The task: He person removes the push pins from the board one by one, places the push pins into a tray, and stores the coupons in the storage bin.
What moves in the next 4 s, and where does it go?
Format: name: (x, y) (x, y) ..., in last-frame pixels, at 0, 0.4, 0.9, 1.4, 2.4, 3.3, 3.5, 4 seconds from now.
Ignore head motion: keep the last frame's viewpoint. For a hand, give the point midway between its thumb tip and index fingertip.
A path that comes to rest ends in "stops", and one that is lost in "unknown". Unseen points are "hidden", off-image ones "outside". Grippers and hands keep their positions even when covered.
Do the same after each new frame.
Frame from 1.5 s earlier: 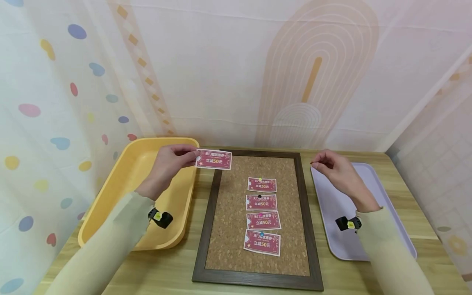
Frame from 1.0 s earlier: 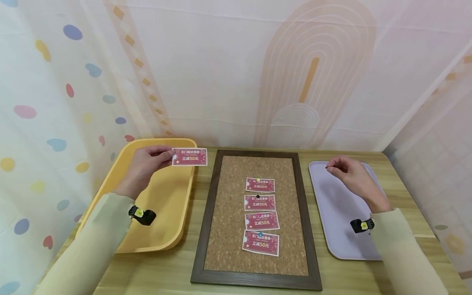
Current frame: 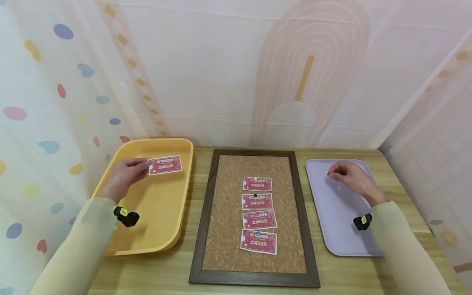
pink coupon: (164, 165) (159, 170) (165, 174) (167, 175) stops
left hand: (143, 162) (138, 167) (145, 169) (144, 170) (175, 154) (216, 167) (221, 170) (229, 173)
right hand: (318, 175) (318, 178) (317, 179) (317, 179) (304, 167) (278, 168) (271, 169) (259, 172)

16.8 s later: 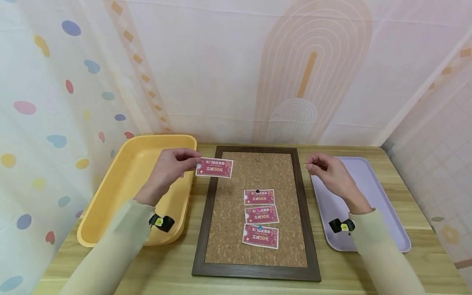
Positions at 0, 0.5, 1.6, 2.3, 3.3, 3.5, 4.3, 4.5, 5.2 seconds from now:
pink coupon: (214, 167) (195, 166) (167, 172) (168, 177) (169, 182) (170, 182) (174, 184) stops
yellow push pin: (306, 166) (318, 165) (337, 170) (341, 176) (337, 180) stops
left hand: (190, 158) (171, 159) (144, 165) (147, 172) (146, 175) (147, 175) (151, 159) (156, 155) (185, 162)
right hand: (296, 166) (307, 166) (325, 171) (329, 176) (326, 180) (326, 180) (325, 170) (324, 168) (303, 172)

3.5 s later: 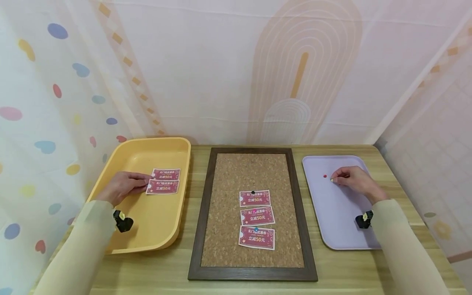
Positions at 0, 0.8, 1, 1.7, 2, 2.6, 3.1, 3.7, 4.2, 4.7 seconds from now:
left hand: (141, 178) (144, 162) (149, 158) (179, 165) (194, 172) (215, 181) (226, 182) (233, 187) (232, 190) (232, 191)
right hand: (321, 179) (320, 170) (319, 168) (298, 172) (286, 177) (267, 183) (254, 188) (246, 189) (243, 190) (242, 191)

